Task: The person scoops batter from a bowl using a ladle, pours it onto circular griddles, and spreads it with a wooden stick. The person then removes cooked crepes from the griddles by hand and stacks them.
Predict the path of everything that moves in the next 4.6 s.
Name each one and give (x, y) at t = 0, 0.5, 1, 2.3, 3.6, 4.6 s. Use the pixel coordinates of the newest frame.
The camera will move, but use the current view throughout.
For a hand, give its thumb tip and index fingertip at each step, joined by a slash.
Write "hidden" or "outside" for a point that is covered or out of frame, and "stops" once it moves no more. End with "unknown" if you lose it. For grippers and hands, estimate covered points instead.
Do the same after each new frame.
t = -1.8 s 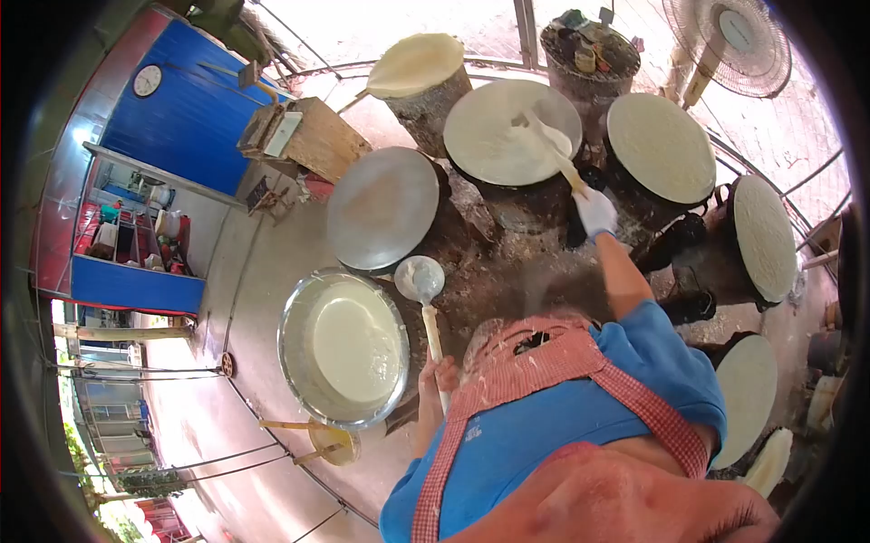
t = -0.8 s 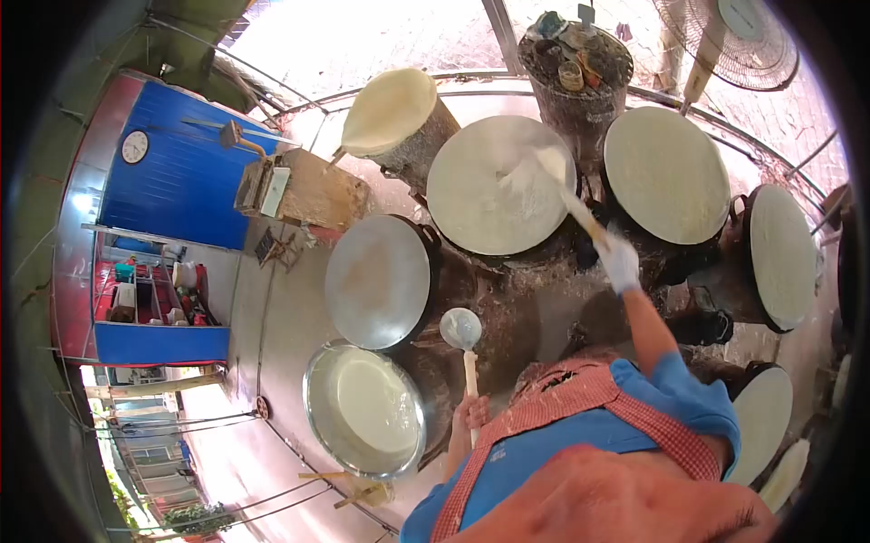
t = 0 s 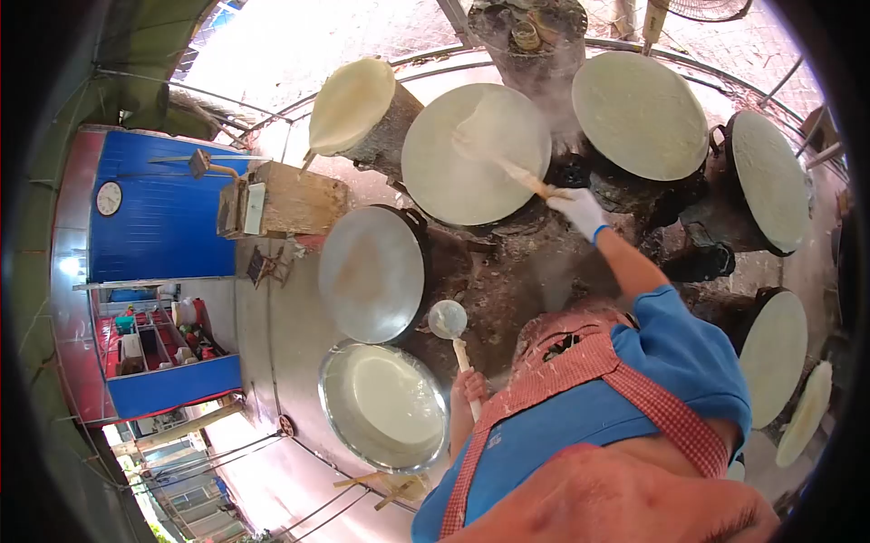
metal ladle with wooden handle: (459, 350) (441, 298) (470, 207) (680, 389) (642, 451) (683, 389)
long wooden spreading stick: (514, 170) (549, 134) (522, 200) (651, 532) (740, 536) hidden
large round thin crepe: hidden hidden hidden (699, 510) (708, 540) hidden
left hand: (467, 371)/(464, 387) (438, 311)/(450, 327) (484, 211)/(482, 214) (672, 382)/(673, 394) (632, 447)/(634, 458) (674, 391)/(678, 398)
right hand: (551, 204)/(549, 192) (568, 162)/(569, 157) (565, 234)/(568, 226) (618, 530)/(614, 531) outside unknown

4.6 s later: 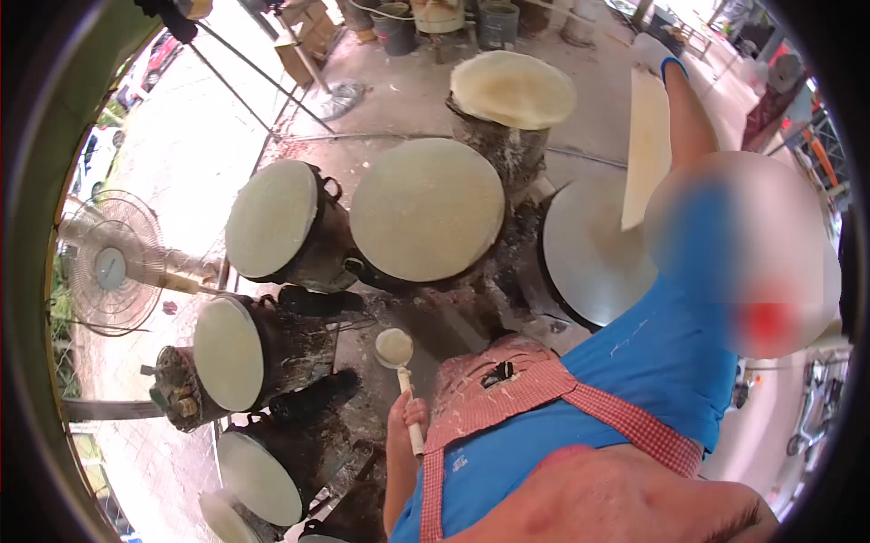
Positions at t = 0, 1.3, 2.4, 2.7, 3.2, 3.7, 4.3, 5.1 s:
metal ladle with wooden handle: (404, 379) (358, 412) (515, 541) (499, 534) outside outside outside outside
long wooden spreading stick: (614, 16) (414, 189) outside outside outside outside (327, 523) outside
large round thin crepe: (647, 143) (472, 119) hidden hidden hidden hidden hidden hidden
left hand: (405, 390)/(412, 385) (365, 415)/(371, 421) (511, 540)/(512, 538) (498, 531)/(502, 530) outside outside outside outside
right hand: (631, 49)/(636, 55) (414, 194)/(420, 196) outside outside/(438, 541) outside outside (324, 486)/(317, 476) (317, 538)/(313, 534)

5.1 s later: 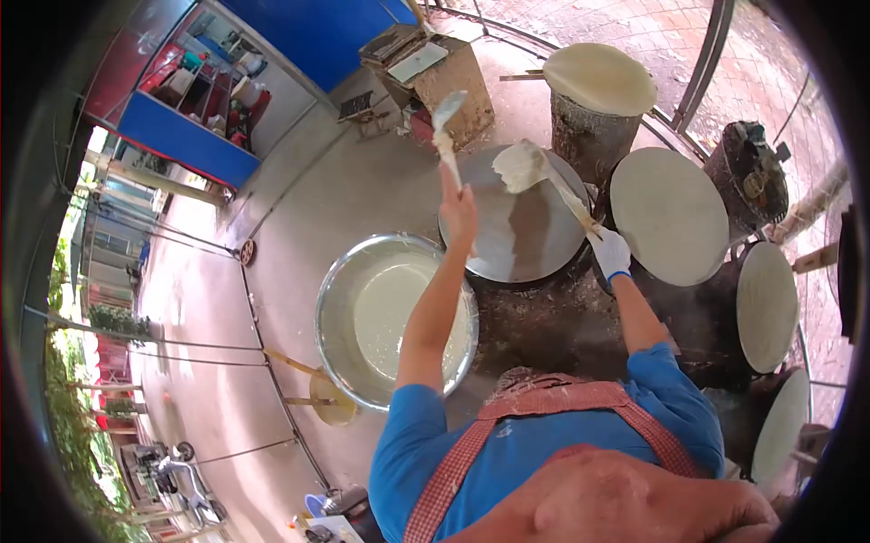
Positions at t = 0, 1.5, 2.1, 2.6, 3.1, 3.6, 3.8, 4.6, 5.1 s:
metal ladle with wooden handle: (446, 152) (440, 292) (431, 351) (433, 376) (437, 398) (429, 406) (424, 409) (443, 409) (460, 400)
long wooden spreading stick: (564, 191) (520, 202) (529, 204) (502, 188) (514, 203) (577, 260) (510, 297) (527, 293) (578, 237)
left hand: (466, 189)/(441, 165) (453, 332)/(434, 312) (461, 375)/(435, 366) (467, 396)/(438, 388) (469, 417)/(441, 410) (446, 425)/(430, 410) (441, 436)/(429, 419) (448, 445)/(452, 422) (461, 428)/(465, 413)
right hand: (589, 234)/(591, 226) (564, 219)/(557, 218) (564, 206)/(561, 209) (556, 194)/(548, 194) (548, 195)/(540, 196) (622, 324)/(620, 311) (541, 335)/(545, 325) (561, 326)/(564, 318) (603, 287)/(603, 283)

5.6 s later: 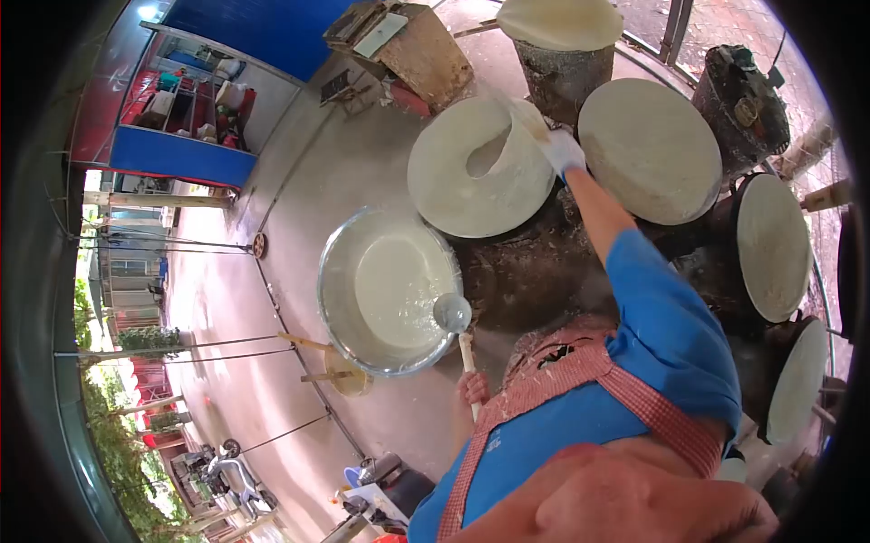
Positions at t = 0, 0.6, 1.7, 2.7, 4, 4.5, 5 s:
metal ladle with wooden handle: (465, 346) (441, 359) (459, 222) (643, 342) (674, 355) (648, 370) (624, 340)
long wooden spreading stick: (519, 117) (517, 193) (513, 222) (731, 346) (741, 334) (723, 284) (808, 135)
large round thin crepe: (772, 247) (772, 247) (772, 247) (772, 247) (772, 247) (773, 248) (813, 193)
left hand: (472, 374)/(468, 385) (445, 374)/(440, 386) (464, 220)/(471, 230) (621, 364)/(634, 361) (665, 365)/(662, 361) (637, 384)/(636, 389) (610, 353)/(611, 363)
right hand: (539, 144)/(546, 139) (542, 231)/(539, 231) (552, 262)/(557, 259) (706, 416)/(712, 411) (729, 402)/(738, 400) (767, 313)/(770, 304) unknown

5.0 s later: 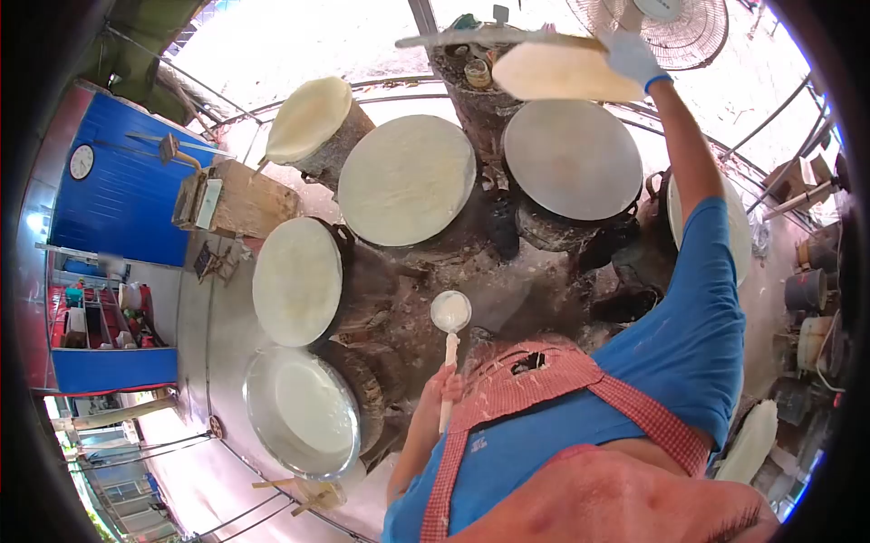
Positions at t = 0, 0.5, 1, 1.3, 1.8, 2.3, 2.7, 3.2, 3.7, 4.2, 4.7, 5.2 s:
metal ladle with wooden handle: (451, 346) (377, 368) (352, 363) (349, 357) (354, 353) (347, 345) (346, 338) (333, 377) (338, 438) (331, 424) (188, 510) (254, 428)
long wooden spreading stick: (503, 37) (320, 82) (314, 51) (312, 39) (293, 58) (320, 58) (309, 114) (269, 161) (305, 398) (330, 405) (187, 420) (307, 389)
large round thin crepe: (567, 73) (460, 76) (283, 84) (300, 123) (300, 120) (312, 125) stops
left hand: (446, 363)/(452, 371) (385, 386)/(386, 386) (364, 378)/(365, 382) (358, 370)/(356, 361) (364, 368)/(364, 354) (357, 360)/(358, 352) (353, 352)/(355, 340) (342, 385)/(340, 376) (337, 433)/(337, 432) (332, 422)/(334, 425) (204, 508)/(201, 505) (282, 449)/(273, 437)
right hand: (603, 48)/(598, 35) (374, 27)/(383, 23) (252, 37)/(258, 38) (318, 79)/(326, 81) (304, 74)/(311, 77) (335, 82)/(342, 84) (327, 114)/(334, 110) (298, 163)/(300, 150) (304, 372)/(303, 362) (349, 398)/(354, 382) (233, 417)/(228, 404) (376, 408)/(379, 394)

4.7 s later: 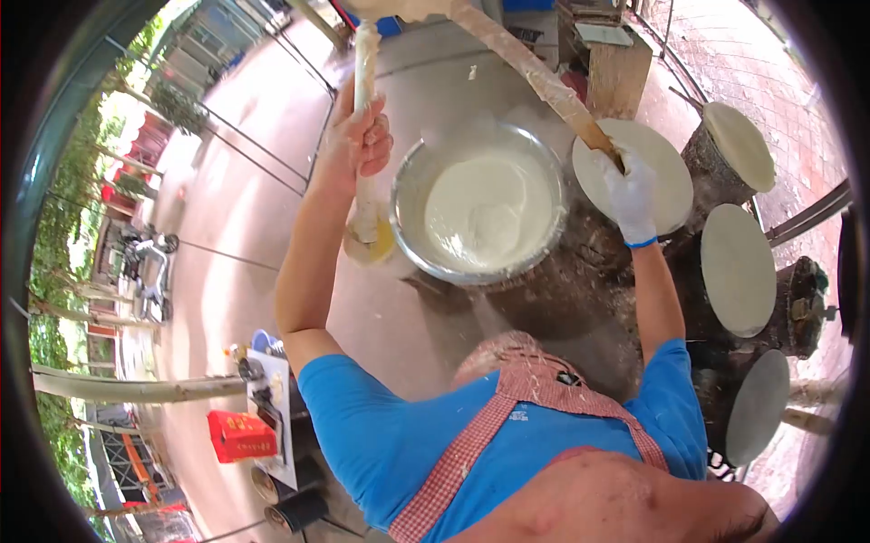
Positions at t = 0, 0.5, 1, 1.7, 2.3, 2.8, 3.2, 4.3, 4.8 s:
metal ladle with wooden handle: (364, 81) (560, 185) (725, 393) (786, 392) (744, 346) (744, 343) (714, 360) (682, 363) (670, 347)
long wooden spreading stick: (541, 79) (627, 251) (691, 458) (757, 447) (764, 435) (767, 434) (774, 438) (752, 420) (716, 457)
left hand: (391, 112)/(386, 106) (544, 229)/(551, 212) (718, 390)/(719, 395) (773, 390)/(787, 388) (730, 356)/(742, 343) (728, 360)/(738, 339) (698, 382)/(702, 360) (672, 388)/(670, 364) (658, 367)/(658, 345)
right hand: (593, 162)/(600, 151) (637, 340)/(640, 333) (641, 513)/(641, 514) (732, 465)/(732, 463) (740, 452)/(739, 451) (745, 460)/(745, 456) (755, 462)/(754, 458) (746, 467)/(744, 459) (698, 515)/(695, 515)

